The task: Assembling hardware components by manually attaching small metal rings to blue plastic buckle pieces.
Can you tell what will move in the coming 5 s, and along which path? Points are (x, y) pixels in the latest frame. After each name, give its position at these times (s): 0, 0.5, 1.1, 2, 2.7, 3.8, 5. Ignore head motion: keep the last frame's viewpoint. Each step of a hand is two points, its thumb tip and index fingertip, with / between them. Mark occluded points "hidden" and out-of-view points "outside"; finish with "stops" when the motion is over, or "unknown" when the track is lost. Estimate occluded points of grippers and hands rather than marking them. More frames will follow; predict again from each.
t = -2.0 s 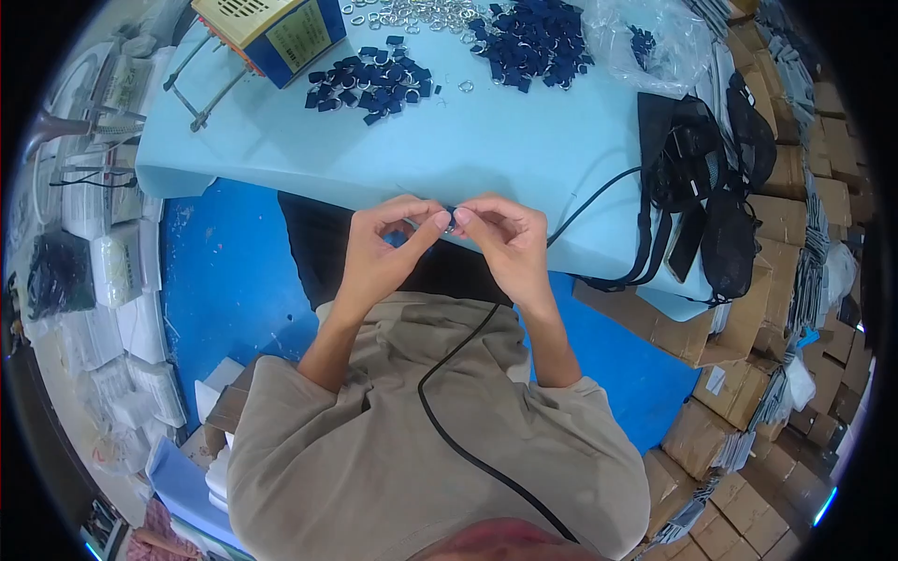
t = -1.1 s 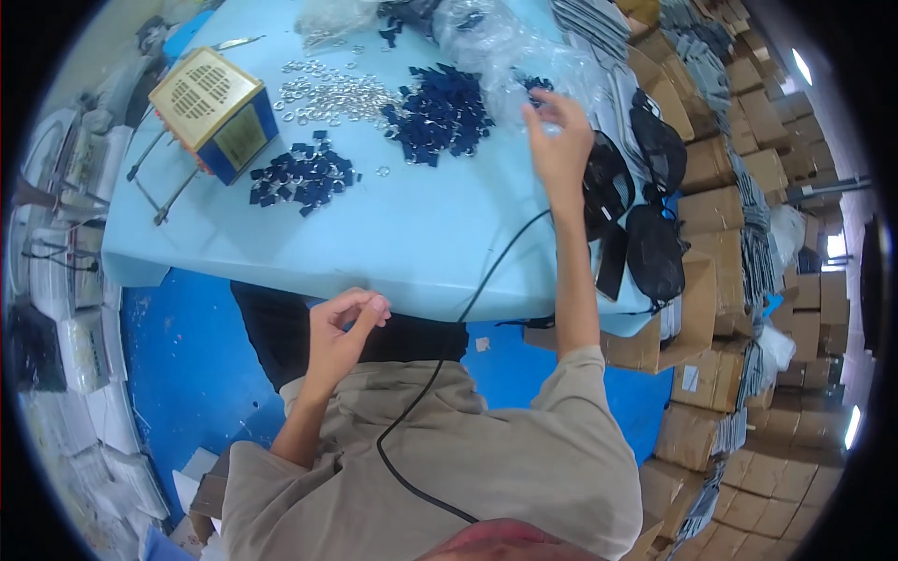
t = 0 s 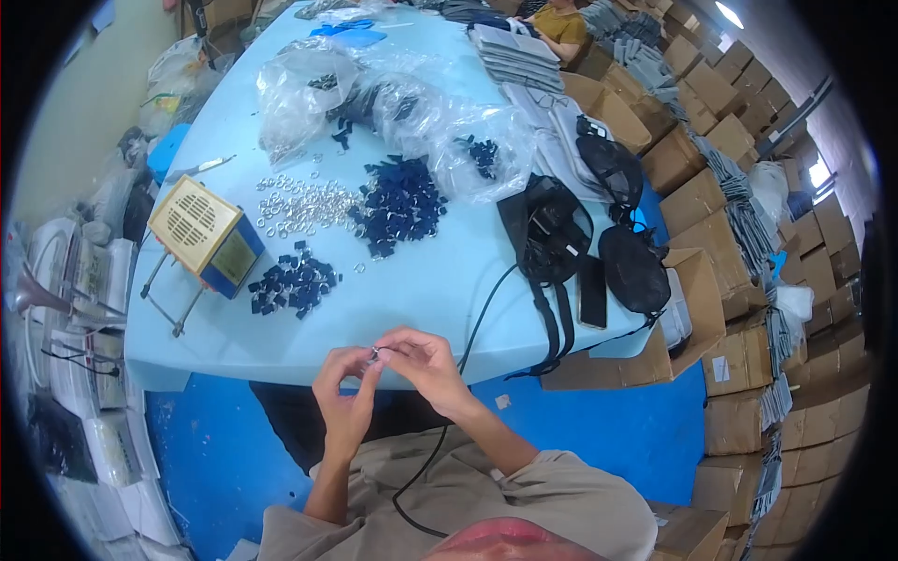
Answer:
blue tab with metal ring: (375, 355) (381, 364) (388, 374) (462, 206) hidden hidden hidden
blue tab with metal ring: hidden hidden hidden hidden (384, 250) (399, 388) (393, 356)
left hand: (375, 363)/(369, 354) (369, 379)/(369, 373) (379, 377)/(377, 370) (387, 398)/(387, 396) (380, 397)/(383, 393) (392, 394)/(394, 384) (380, 387)/(387, 392)
right hand: (383, 357)/(377, 346) (384, 382)/(380, 372) (398, 378)/(398, 364) (471, 210)/(477, 200) (389, 257)/(385, 243) (399, 380)/(406, 363) (397, 353)/(401, 344)

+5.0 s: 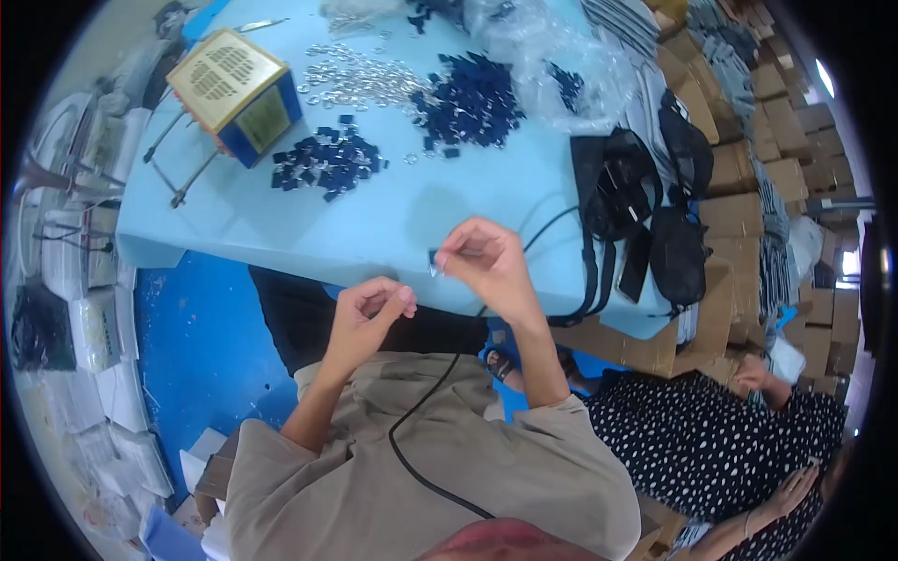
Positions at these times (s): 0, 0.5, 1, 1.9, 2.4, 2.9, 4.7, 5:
blue tab with metal ring: (450, 153) (457, 152) (412, 238) (402, 286) (408, 288) hidden hidden hidden
left hand: (407, 292)/(412, 299) (406, 306)/(411, 312) (380, 267)/(380, 256) (391, 290)/(394, 283) (396, 296)/(403, 292) (394, 321)/(399, 320) (382, 322)/(386, 313) (379, 330)/(385, 320)
right hand: (438, 258)/(446, 249) (465, 165)/(470, 146) (433, 236)/(430, 230) (406, 289)/(415, 274) (419, 291)/(430, 280) (494, 190)/(490, 177) (401, 325)/(402, 310) (401, 329)/(402, 317)

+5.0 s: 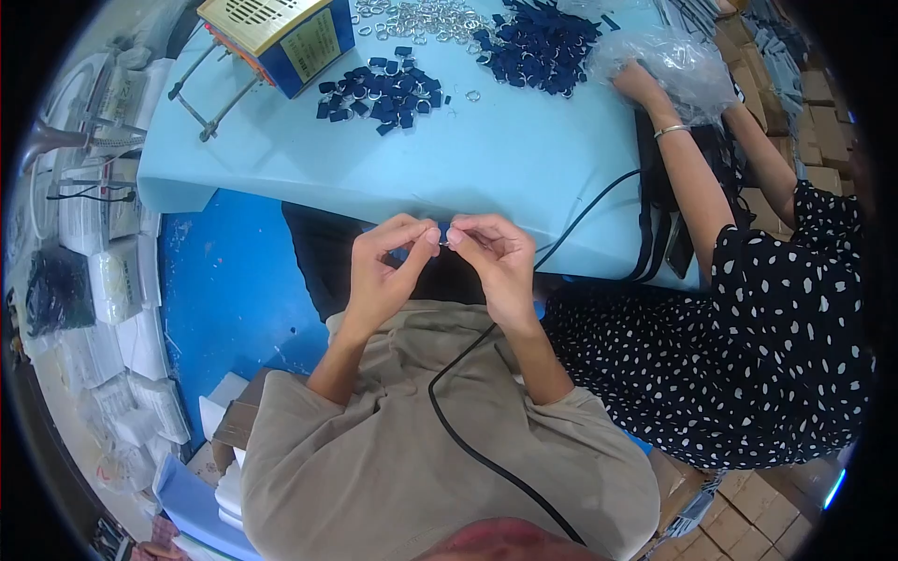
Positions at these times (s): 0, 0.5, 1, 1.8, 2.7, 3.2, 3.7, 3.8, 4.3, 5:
blue tab with metal ring: hidden hidden (512, 86) (451, 221) (454, 228) hidden hidden hidden hidden hidden
blue tab with metal ring: hidden hidden hidden hidden hidden hidden hidden hidden (535, 115) (464, 224)
left hand: (433, 235)/(437, 227) (432, 230)/(435, 230) (388, 188)/(391, 172) (442, 229)/(446, 216) (443, 227)/(446, 222) (348, 140)/(338, 114) (411, 239)/(417, 229) (409, 228)/(416, 218) (407, 215)/(413, 207) (451, 238)/(450, 222)
right hand: (454, 235)/(455, 223) (461, 217)/(456, 210) (517, 93)/(522, 82) (458, 233)/(463, 222) (464, 231)/(463, 218) (502, 89)/(510, 69) (525, 96)/(524, 85) (526, 96)/(525, 83) (533, 122)/(533, 112) (470, 234)/(467, 203)

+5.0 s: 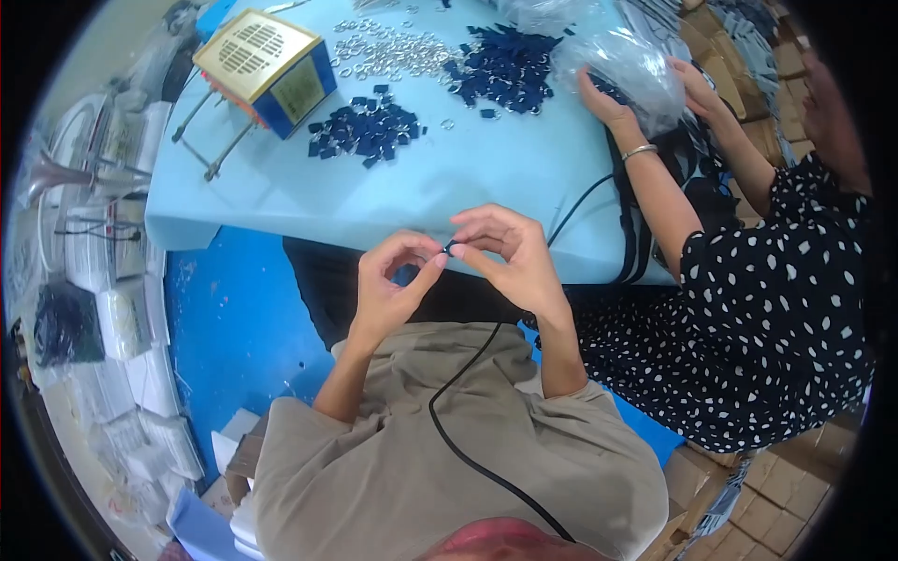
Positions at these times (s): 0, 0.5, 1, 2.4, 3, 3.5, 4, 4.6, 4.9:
blue tab with metal ring: hidden hidden hidden hidden hidden (513, 108) (519, 124) (464, 214) (454, 200)
left hand: (439, 262)/(437, 248) (440, 253)/(442, 244) (441, 252)/(445, 249) (544, 108)/(538, 103) (430, 299)/(422, 296) (419, 251)/(416, 250) (422, 224)/(417, 219) (452, 214)/(455, 205) (445, 205)/(446, 198)
right hand: (454, 256)/(450, 228) (456, 251)/(463, 240) (457, 253)/(462, 242) (498, 240)/(500, 242) (507, 163)/(511, 154) (522, 115)/(519, 105) (522, 130)/(521, 121) (474, 206)/(475, 190) (465, 203)/(461, 189)

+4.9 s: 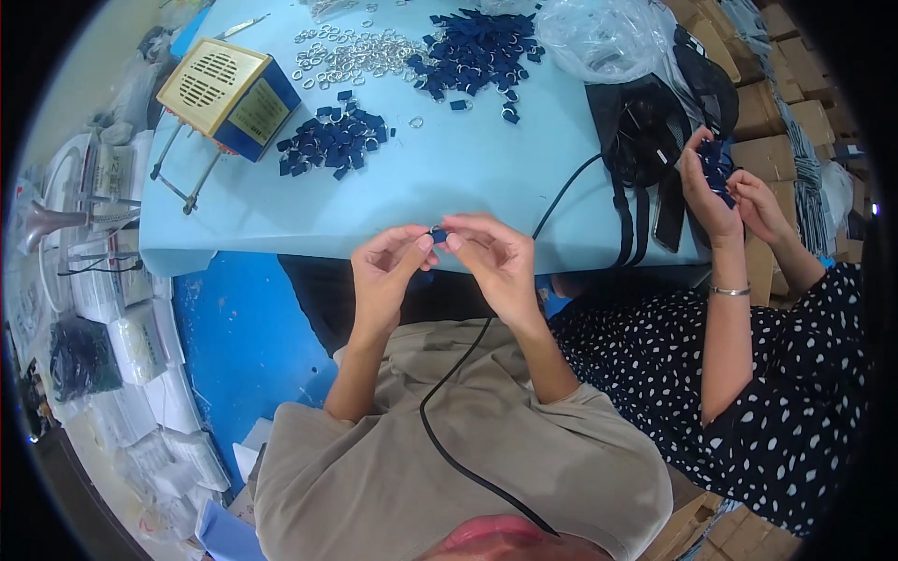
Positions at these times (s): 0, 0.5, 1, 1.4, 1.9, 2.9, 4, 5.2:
blue tab with metal ring: (509, 115) (509, 115) (509, 115) (509, 115) (509, 115) (498, 112) (467, 208) (457, 241)
left hand: (427, 241)/(430, 231) (430, 236)/(424, 215) (430, 242)/(431, 229) (430, 243)/(437, 236) (426, 247)/(431, 239) (426, 258)/(430, 254) (434, 214)/(434, 203) (451, 245)/(450, 240)
right hand: (451, 239)/(445, 221) (448, 241)/(444, 227) (448, 242)/(451, 234) (445, 239)/(451, 231) (451, 250)/(454, 238) (503, 123)/(510, 116) (476, 211)/(474, 198) (467, 247)/(465, 231)

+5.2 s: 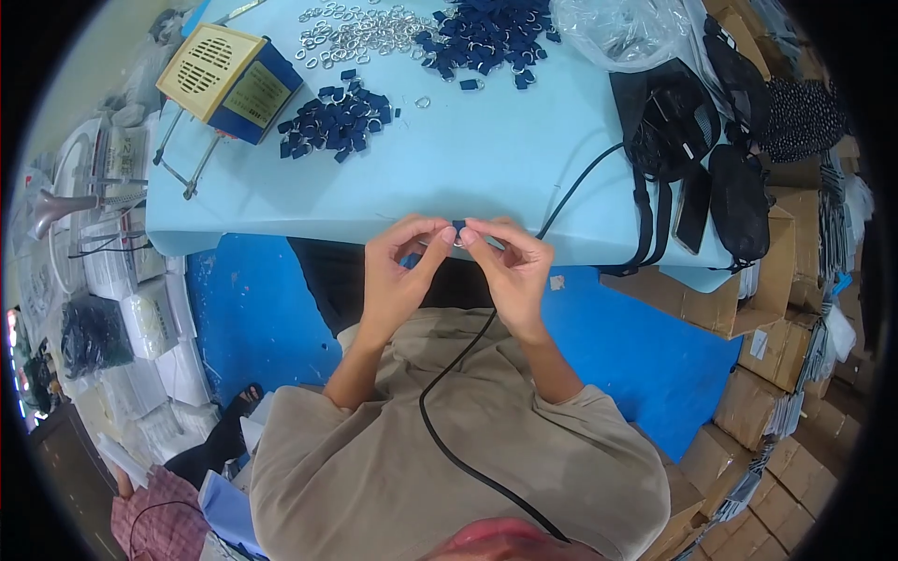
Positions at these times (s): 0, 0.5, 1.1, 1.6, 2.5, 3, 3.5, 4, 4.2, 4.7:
blue tab with metal ring: (470, 84) (470, 84) (468, 85) (461, 27) (485, 34) (422, 66) hidden hidden hidden hidden
blue tab with metal ring: (459, 230) (392, 174) hidden hidden hidden hidden hidden hidden hidden hidden
blue tab with metal ring: hidden hidden hidden hidden hidden hidden (426, 60) (418, 71) (439, 50) (467, 48)
left hand: (449, 234)/(450, 229) (391, 182)/(394, 172) (396, 260)/(397, 253) (443, 35)/(445, 25) (474, 45)/(478, 41) (405, 74)/(405, 67) (429, 66)/(429, 50) (413, 78)/(417, 63) (430, 54)/(433, 42) (459, 48)/(461, 37)
right hand: (467, 237)/(466, 219) (487, 218)/(485, 207) (475, 93)/(474, 81) (471, 29)/(475, 19) (496, 44)/(497, 36) (494, 61)/(498, 47) (487, 83)/(490, 70) (489, 73)/(491, 63) (485, 63)/(492, 46) (479, 55)/(484, 49)

